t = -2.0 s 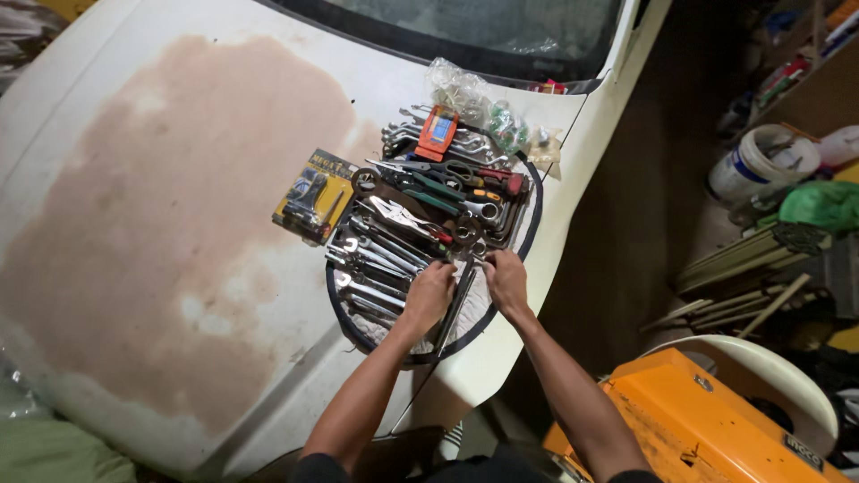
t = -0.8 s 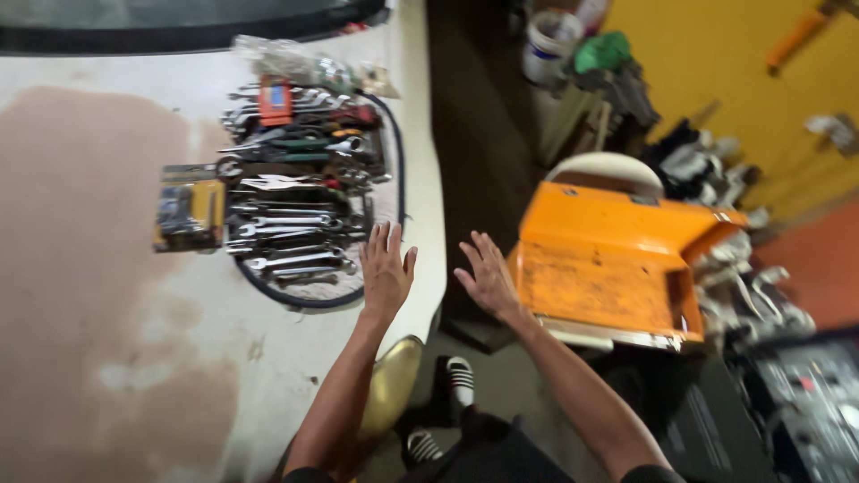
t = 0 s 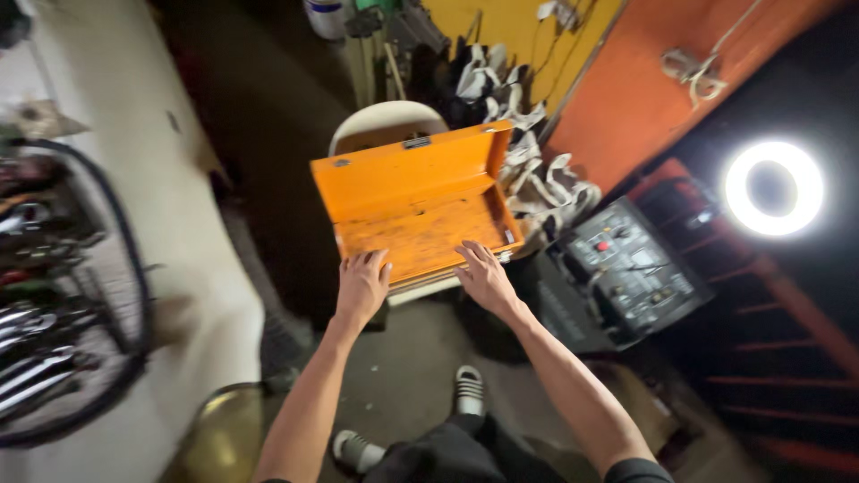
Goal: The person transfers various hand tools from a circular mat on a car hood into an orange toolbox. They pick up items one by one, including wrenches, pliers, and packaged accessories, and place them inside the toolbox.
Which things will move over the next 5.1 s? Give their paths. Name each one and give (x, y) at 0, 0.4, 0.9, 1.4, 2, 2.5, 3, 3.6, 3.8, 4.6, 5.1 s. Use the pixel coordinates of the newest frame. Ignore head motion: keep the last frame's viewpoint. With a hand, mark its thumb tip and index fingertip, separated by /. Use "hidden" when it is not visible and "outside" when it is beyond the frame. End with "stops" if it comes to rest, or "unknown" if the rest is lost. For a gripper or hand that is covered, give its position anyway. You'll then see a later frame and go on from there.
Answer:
L-shaped chrome socket wrench: (507, 237) (507, 237) (507, 237) (507, 237) (484, 243) (484, 239) (482, 225) (480, 220) (474, 207) (454, 187) (392, 251)
left hand: (389, 266)/(385, 251) (427, 254)/(425, 244) (421, 273)/(421, 270) (455, 258)/(450, 268) (448, 271)/(452, 271) (445, 267)/(448, 264) (448, 261)/(450, 249) (450, 245)/(452, 238) (449, 229)/(449, 225) (430, 260)/(430, 261) (331, 298)/(337, 292)
right hand: (458, 272)/(459, 248) (514, 243)/(515, 224) (504, 263)/(504, 250) (494, 262)/(495, 243) (495, 268)/(495, 246) (495, 260)/(493, 244) (485, 238)/(485, 232) (492, 240)/(487, 238) (489, 232)/(482, 225) (450, 205)/(442, 203) (388, 248)/(381, 254)

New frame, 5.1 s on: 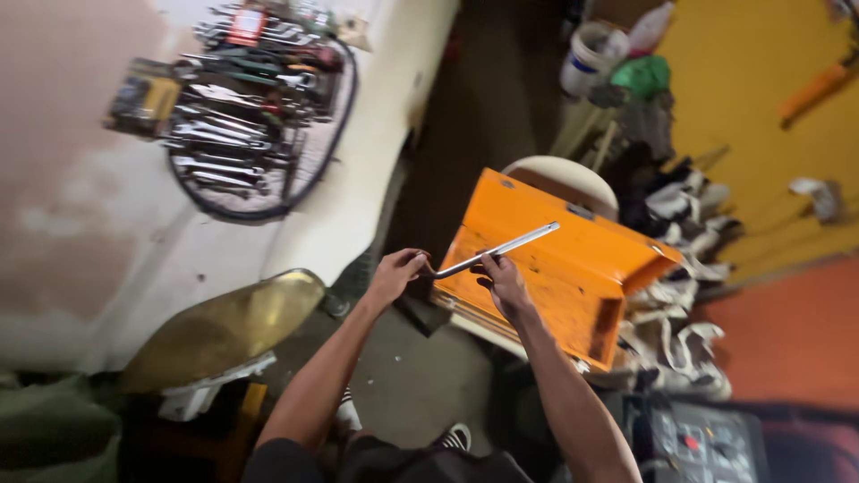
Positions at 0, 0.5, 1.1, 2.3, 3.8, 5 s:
L-shaped chrome socket wrench: (491, 252) (349, 214) (306, 191) (356, 111) (357, 113) (336, 98)
left hand: (422, 257)/(428, 257) (283, 244)/(292, 242) (261, 229)/(264, 225) (325, 149)/(323, 142) (319, 152)/(321, 147) (283, 160)/(294, 142)
right hand: (485, 256)/(477, 257) (353, 220)/(346, 218) (311, 188)/(309, 190) (353, 120)/(361, 116) (353, 134)/(361, 114) (296, 162)/(303, 153)

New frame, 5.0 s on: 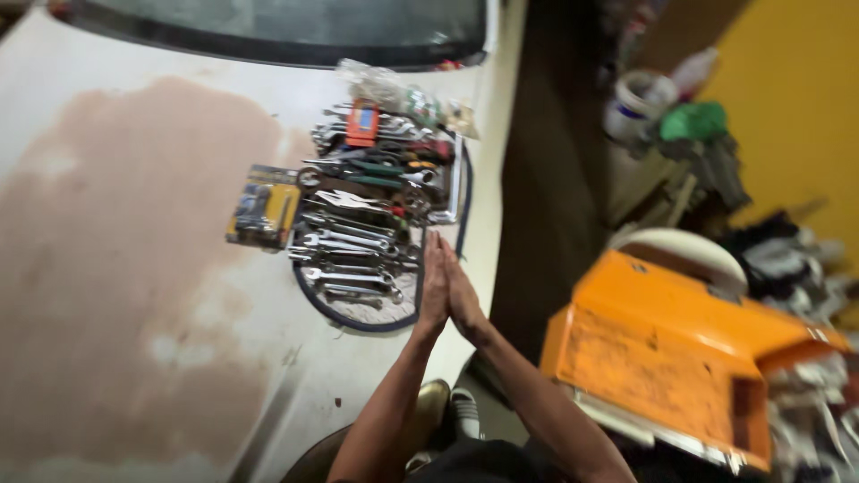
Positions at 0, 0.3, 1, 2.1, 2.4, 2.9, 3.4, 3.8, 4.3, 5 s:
left hand: (437, 253)/(434, 230) (475, 284)/(475, 255) (615, 349)/(615, 322) (687, 374)/(719, 393) (634, 348)/(641, 349) (628, 363)/(623, 361) (614, 341)/(620, 339) (616, 345)/(617, 343) (650, 367)/(646, 372) (655, 376)/(659, 372)
right hand: (450, 253)/(440, 239) (487, 283)/(480, 255) (621, 364)/(607, 340) (712, 365)/(688, 340) (638, 370)/(636, 350) (660, 398)/(660, 394) (692, 381)/(693, 378) (666, 377)/(662, 374) (672, 362)/(674, 363) (690, 389)/(686, 390)

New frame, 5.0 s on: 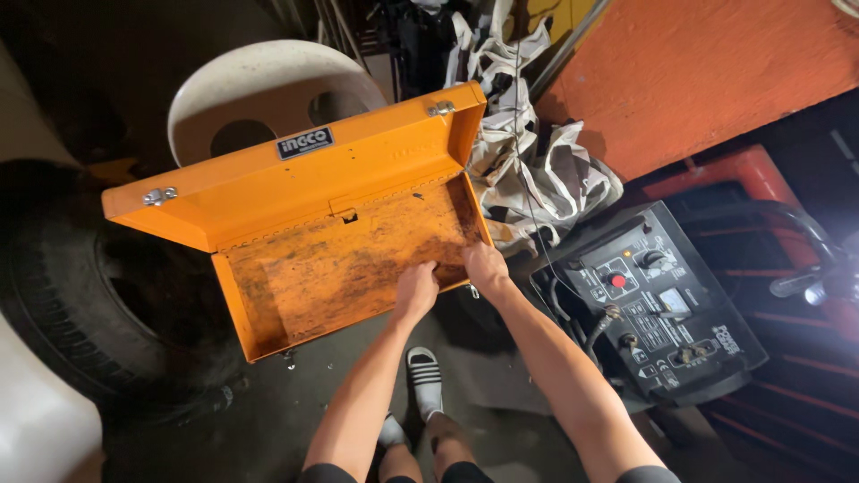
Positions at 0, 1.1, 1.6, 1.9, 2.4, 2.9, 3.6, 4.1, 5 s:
orange metal toolbox: (336, 225) (351, 225) (353, 267) stops
left hand: (431, 275)/(436, 263) (256, 321)/(240, 310) (261, 305)/(237, 292) (320, 287)/(320, 272) (307, 355)/(274, 327) (194, 438)/(139, 411) outside outside outside
right hand: (473, 261)/(471, 262) (486, 251)/(497, 228) (455, 250)/(465, 217) (343, 278)/(344, 264) (326, 347)/(342, 307) (338, 386)/(351, 334) outside/(146, 479) outside outside

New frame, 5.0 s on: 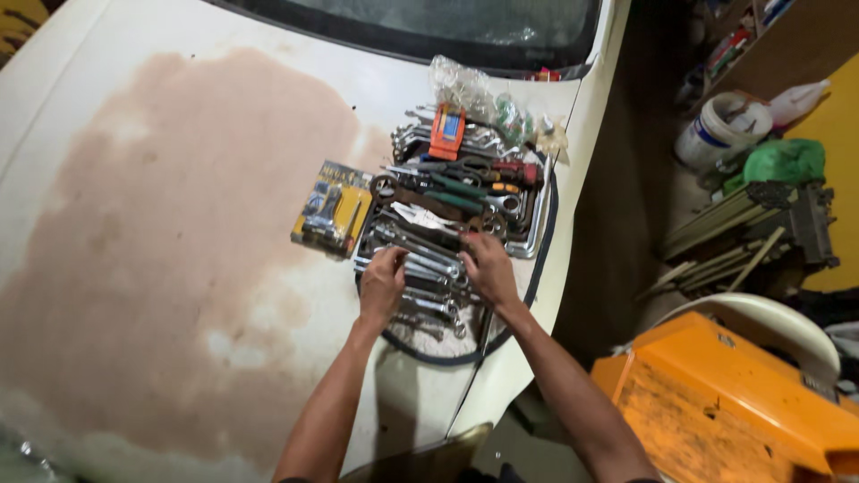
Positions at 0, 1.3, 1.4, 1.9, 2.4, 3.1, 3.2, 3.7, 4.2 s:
green-handled crimping pliers: (450, 193) (453, 205) (443, 234) (487, 290) (563, 319) (714, 411) (725, 414) (736, 420) (768, 437)
left hand: (404, 259)/(403, 254) (422, 217)/(421, 208) (432, 230)/(438, 223) (478, 297)/(484, 293) (555, 324)/(564, 322) (707, 413)/(706, 411) (711, 416)/(712, 414) (738, 427)/(737, 427) (728, 410)/(726, 408)
right hand: (463, 255)/(466, 237) (455, 241)/(467, 206) (449, 270)/(459, 235) (498, 336)/(513, 297) (577, 374)/(613, 338) (766, 478)/(801, 446) (785, 482)/(822, 451) (804, 472)/(805, 448) outside/(847, 470)

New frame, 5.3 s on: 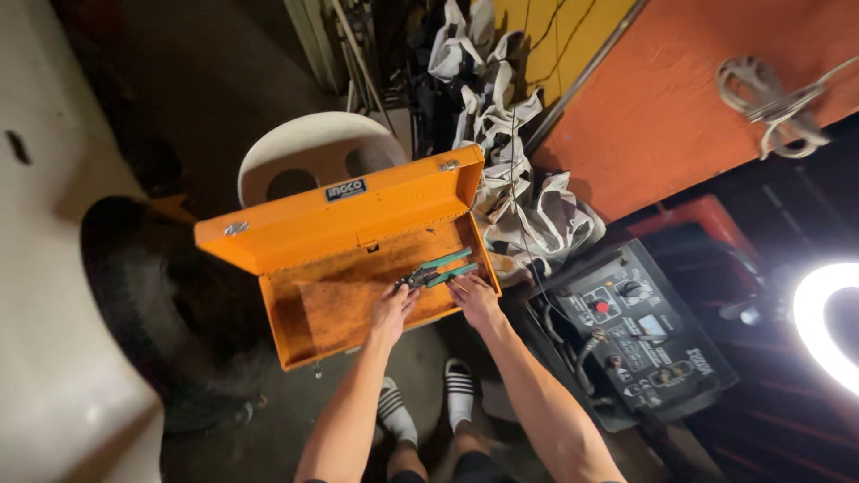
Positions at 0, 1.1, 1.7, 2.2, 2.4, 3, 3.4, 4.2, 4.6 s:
green-handled crimping pliers: (436, 271) (440, 246) (448, 261) stops
left hand: (406, 283)/(408, 279) (418, 256)/(412, 256) (409, 262)/(402, 261) (412, 269)/(406, 266) (421, 306)/(404, 280) (334, 371)/(301, 335) outside outside outside
right hand: (461, 277)/(461, 274) (456, 256)/(459, 247) (462, 253)/(466, 241) (456, 289)/(461, 268) (450, 315)/(463, 287) (431, 363)/(455, 319) (314, 438)/(324, 372) outside outside

